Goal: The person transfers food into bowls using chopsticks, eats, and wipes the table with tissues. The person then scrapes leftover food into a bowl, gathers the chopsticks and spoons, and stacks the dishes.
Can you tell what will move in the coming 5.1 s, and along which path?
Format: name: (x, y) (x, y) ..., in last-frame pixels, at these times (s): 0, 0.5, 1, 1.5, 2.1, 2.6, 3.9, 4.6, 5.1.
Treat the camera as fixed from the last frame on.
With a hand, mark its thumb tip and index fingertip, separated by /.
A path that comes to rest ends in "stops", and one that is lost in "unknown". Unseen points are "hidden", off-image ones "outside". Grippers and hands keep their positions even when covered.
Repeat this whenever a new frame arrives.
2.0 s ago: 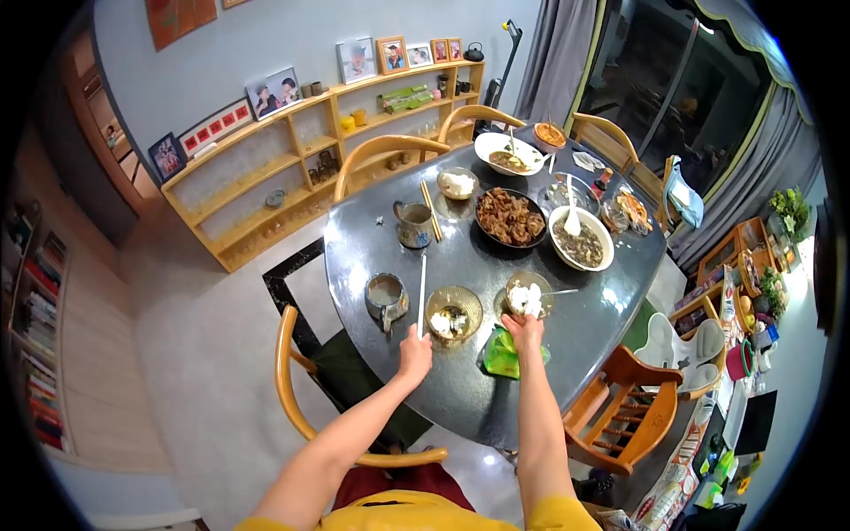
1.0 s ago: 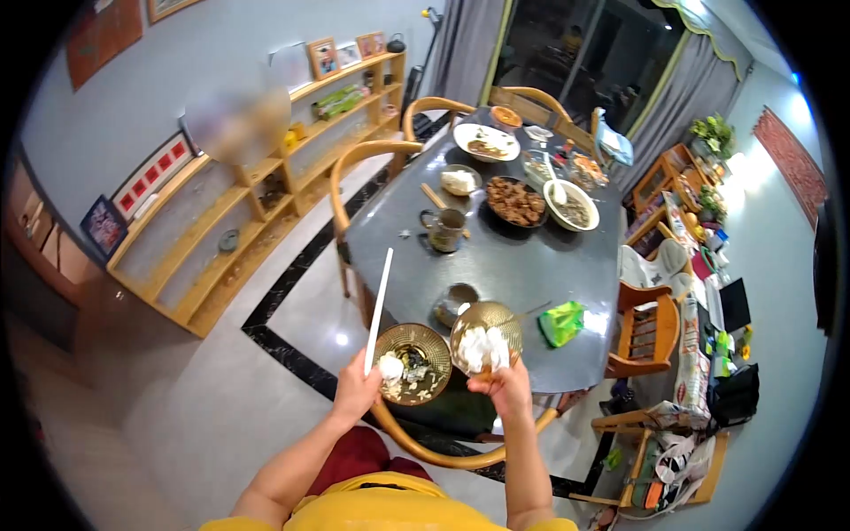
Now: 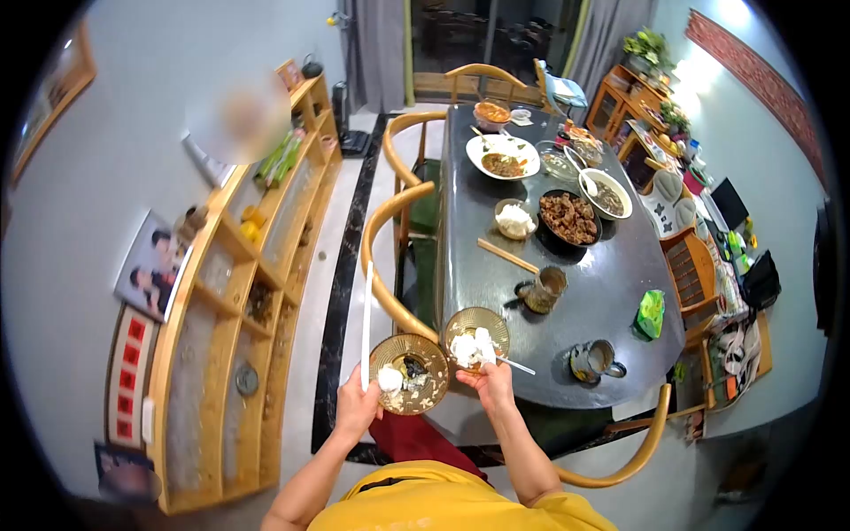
pair of white chopsticks: (367, 325) (422, 197) (460, 162) (475, 164) (490, 163) (488, 172) (506, 182) stops
amber glass bowl: (408, 374) (437, 226) (457, 175) (471, 178) (479, 159) (484, 167) (499, 174) (499, 174) (497, 185)
amber glass bowl: (477, 340) (496, 269) (503, 261) stops
silver spoon: (513, 364) (518, 285) (500, 280) (498, 278) stops
amber bowl of rice: (515, 219) (515, 219) (515, 219) (515, 219) (515, 219) (515, 219) (590, 258) (597, 276) (597, 276)
crumpled white tissues: (473, 348) (492, 271) (497, 258) (497, 251) stops
left hand: (376, 383)/(376, 361) (411, 235)/(418, 228) (441, 184)/(450, 180) (456, 187)/(465, 181) (462, 170)/(471, 169) (469, 178)/(479, 174) (478, 185)/(489, 182) (470, 189)/(483, 187) (490, 188)/(497, 193)
right hand: (483, 367)/(477, 349) (495, 285)/(498, 278) (486, 267)/(504, 271) (464, 245)/(470, 249) (471, 201)/(481, 214) (498, 222)/(505, 234) (579, 259)/(583, 267) (480, 230)/(486, 236) (487, 277)/(489, 281)

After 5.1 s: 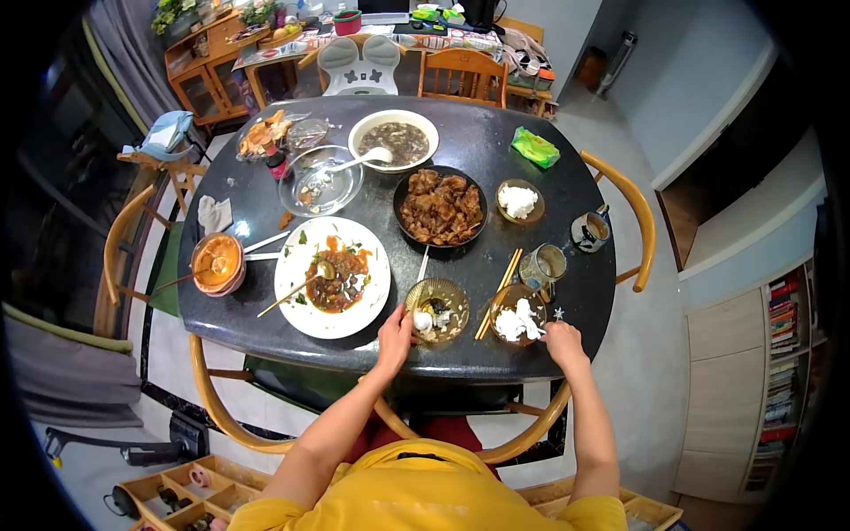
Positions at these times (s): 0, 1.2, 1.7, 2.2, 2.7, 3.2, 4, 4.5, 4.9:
amber glass bowl: (518, 316) (520, 318) (518, 316) (518, 316) (527, 320) (532, 323) (550, 236) (555, 236) (536, 283)
silver spoon: (538, 328) (543, 336) (534, 334) (538, 336) (546, 338) (550, 332) (567, 256) (569, 257) (563, 291)
large clear glass bowl: (320, 181) (320, 180) (315, 178) (266, 198) (414, 321) (512, 378) (541, 341) (540, 312) (572, 319)
crumpled white tissues: (517, 321) (514, 319) (511, 317) (512, 316) (521, 321) (532, 327) (546, 239) (551, 238) (532, 287)
tall ceramic mug: (543, 267) (543, 267) (543, 267) (543, 267) (543, 267) (543, 267) (565, 199) stops
left hand: (411, 316)/(406, 304) (290, 207)/(281, 208) (285, 195)/(283, 195) (226, 223)/(233, 215) (340, 337)/(342, 305) (451, 413)/(440, 383) (499, 374)/(486, 355) (497, 343)/(478, 330) (512, 299)/(513, 290)
right hand: (545, 336)/(552, 334) (571, 350)/(569, 351) (557, 335)/(544, 329) (539, 327)/(532, 320) (550, 335)/(541, 323) (560, 332)/(548, 304) (571, 251)/(569, 225) (573, 253)/(570, 234) (568, 283)/(555, 255)

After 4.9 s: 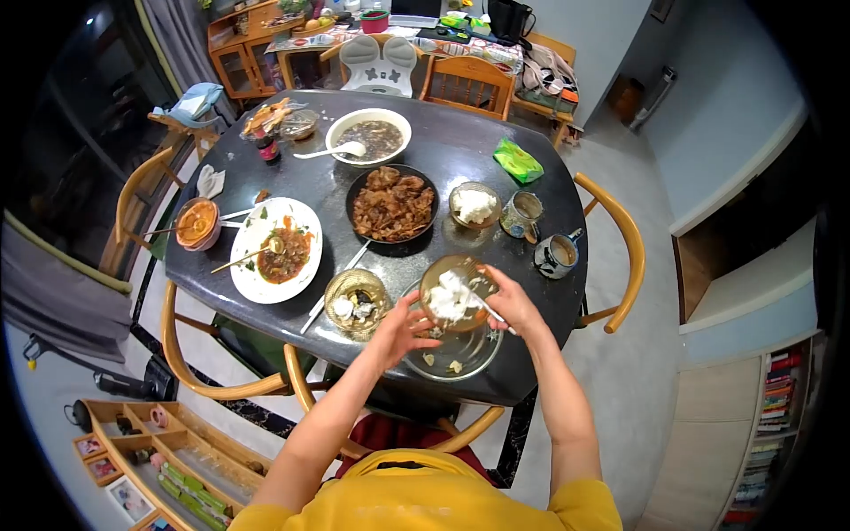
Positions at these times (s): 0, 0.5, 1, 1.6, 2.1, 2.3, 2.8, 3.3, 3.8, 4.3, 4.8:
amber glass bowl: (457, 293) (426, 297) (428, 298) (422, 313) (435, 310) (437, 303) (434, 303) (433, 303) (436, 303) (467, 289) (503, 262)
silver spoon: (486, 308) (440, 310) (455, 304) (444, 315) (419, 353) (410, 362) (404, 353) (400, 358) (440, 325) (474, 295) (503, 269)
crumpled white tissues: (450, 296) (421, 302) (422, 299) (421, 316) (436, 313) (426, 300) (437, 292) (428, 320) (428, 344) (447, 336) (447, 336)
left hand: (403, 299)/(423, 294) (401, 286)/(414, 273) (398, 285)/(405, 274) (400, 311)/(405, 298) (419, 317)/(417, 299) (417, 318)/(415, 290) (410, 309)/(416, 276) (405, 311)/(413, 276) (405, 311)/(415, 276) (455, 298)/(448, 279) (489, 280)/(485, 279)
right hand: (488, 300)/(484, 268) (454, 315)/(452, 312) (476, 320)/(474, 311) (457, 332)/(454, 319) (418, 352)/(415, 343) (436, 322)/(434, 308) (439, 320)/(431, 310) (444, 326)/(428, 314) (438, 340)/(424, 332) (489, 299)/(488, 283) (517, 273)/(516, 268)

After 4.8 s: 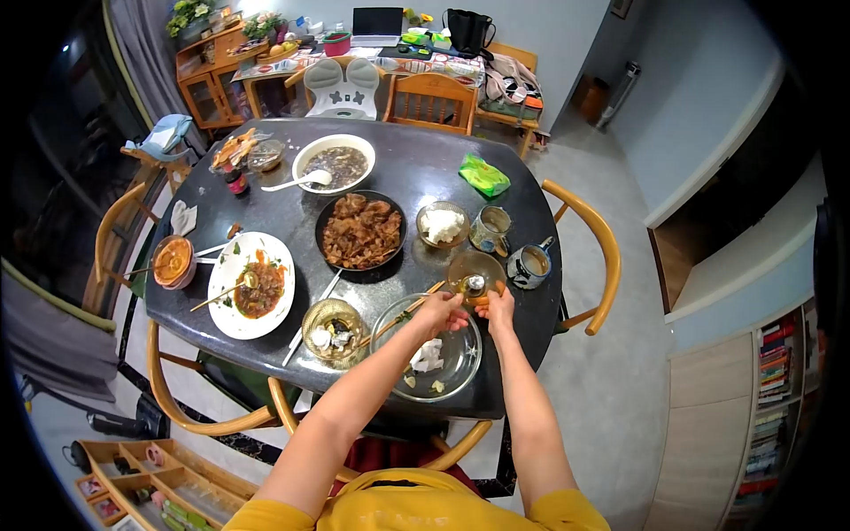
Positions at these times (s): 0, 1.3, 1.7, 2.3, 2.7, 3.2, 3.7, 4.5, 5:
amber glass bowl: (333, 331) (391, 332) (415, 338) (421, 333) (414, 325) (406, 321) (450, 278) (477, 278) (476, 281)
silver spoon: (475, 285) (471, 291) (471, 291) (471, 291) (471, 291) (471, 291) (477, 301) (489, 318) (461, 316)
crumpled white tissues: (426, 354) (413, 329) (407, 368) (412, 367) (418, 342) (403, 371) (416, 361) stops
left hand: (462, 299)/(458, 298) (380, 358)/(362, 319) (401, 361)/(395, 317) (403, 351)/(400, 314) (390, 338)/(388, 303) (381, 338)/(374, 301) (428, 292)/(426, 266) (450, 271)/(451, 259) (446, 284)/(436, 274)
right hand: (490, 288)/(489, 283) (430, 334)/(423, 319) (408, 357)/(399, 355) (419, 349)/(410, 343) (433, 348)/(418, 339) (416, 372)/(400, 361) (464, 301)/(466, 312) (481, 351)/(474, 363) (461, 351)/(456, 366)

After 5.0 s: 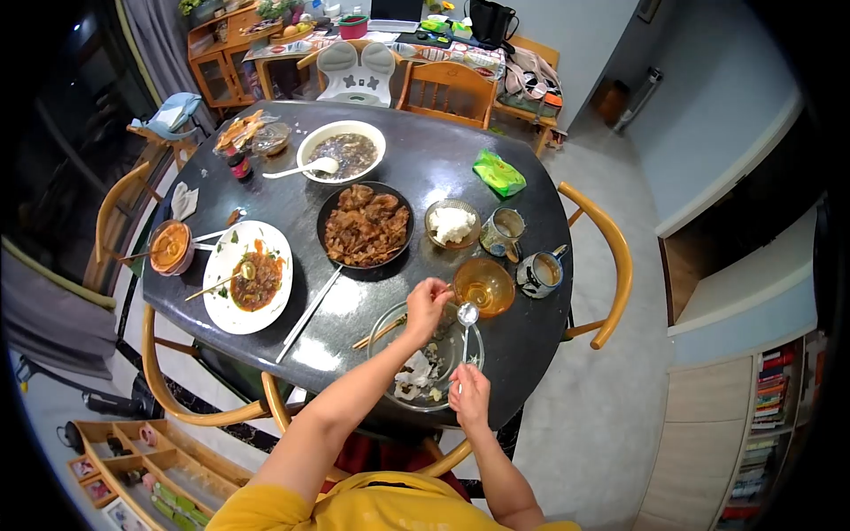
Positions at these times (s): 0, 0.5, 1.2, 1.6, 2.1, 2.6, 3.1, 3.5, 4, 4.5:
amber glass bowl: (483, 288) (483, 288) (483, 288) (483, 288) (483, 288) (483, 288) (483, 288) (483, 288) (484, 286) (468, 277)
amber glass bowl: (483, 292) (483, 292) (483, 292) (483, 292) (483, 292) (483, 292) (483, 292) (483, 292) (483, 291) (468, 283)
silver spoon: (466, 329) (440, 329) (415, 323) (412, 321) (425, 319) (415, 324) (345, 321) (445, 302) (483, 286) (466, 293)
pink bowl with orange interior: (171, 247) (171, 247) (169, 248) (172, 248) (154, 280) (313, 333) (339, 317) stops
long copper spoon: (142, 255) (142, 255) (142, 255) (141, 255) (117, 273) (273, 305) (286, 313) (286, 315) (284, 302) (265, 305)
left hand: (452, 290)/(443, 279) (403, 370)/(398, 358) (166, 255)/(162, 274) (173, 265)/(164, 259) (150, 304)/(145, 282) (293, 355)/(290, 322) (332, 347)/(313, 320) (313, 324)/(306, 308) (290, 303)/(296, 302) (278, 304)/(281, 301)
right hand: (462, 364)/(456, 379) (445, 361)/(438, 377) (425, 351)/(412, 363) (420, 352)/(408, 363) (423, 348)/(412, 361) (416, 358)/(405, 370) (355, 353)/(356, 372) (443, 331)/(439, 348) (499, 294)/(489, 309) (478, 300)/(479, 292)

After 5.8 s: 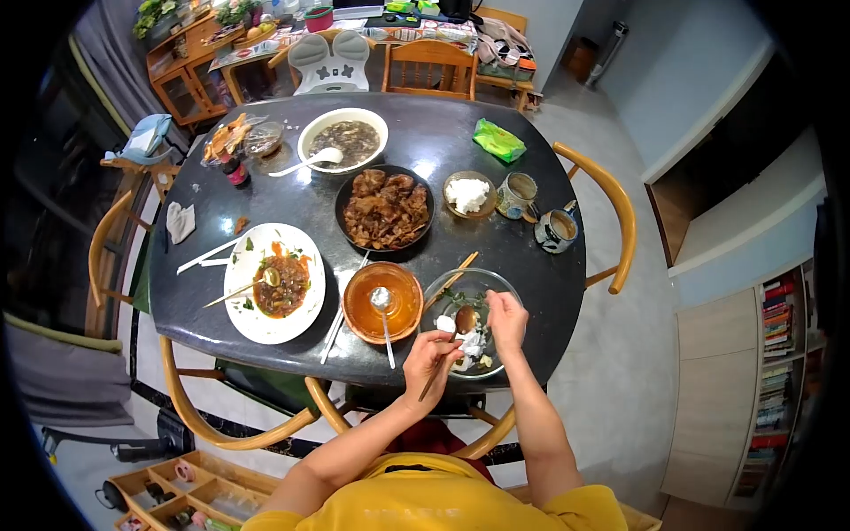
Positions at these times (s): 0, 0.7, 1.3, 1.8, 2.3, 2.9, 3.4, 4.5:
pair of white chopsticks: (339, 316) (339, 316) (339, 316) (339, 316) (339, 316) (339, 320) (346, 302) (424, 369)
large clear glass bowl: (471, 323) (471, 323) (471, 323) (471, 332) (473, 304) stops
long copper spoon: (448, 349) (451, 329) (450, 331) (456, 341) (461, 308) stops
pair of wooden chopsticks: (449, 281) (449, 281) (447, 285) (448, 282) (492, 257) (492, 271) (464, 326) (480, 319)
left hand: (460, 352)/(453, 348) (440, 355)/(449, 347) (434, 352)/(419, 334) (441, 372)/(425, 352) (443, 339)/(427, 325) (341, 356)/(336, 341) (342, 337)/(342, 332) (405, 424)/(407, 420)
right hand: (489, 295)/(487, 301) (483, 300)/(479, 294) (479, 265)/(475, 255) (481, 258)/(480, 253) (515, 294)/(518, 294) (500, 326)/(502, 321) (481, 281)/(468, 274) (489, 300)/(486, 294)

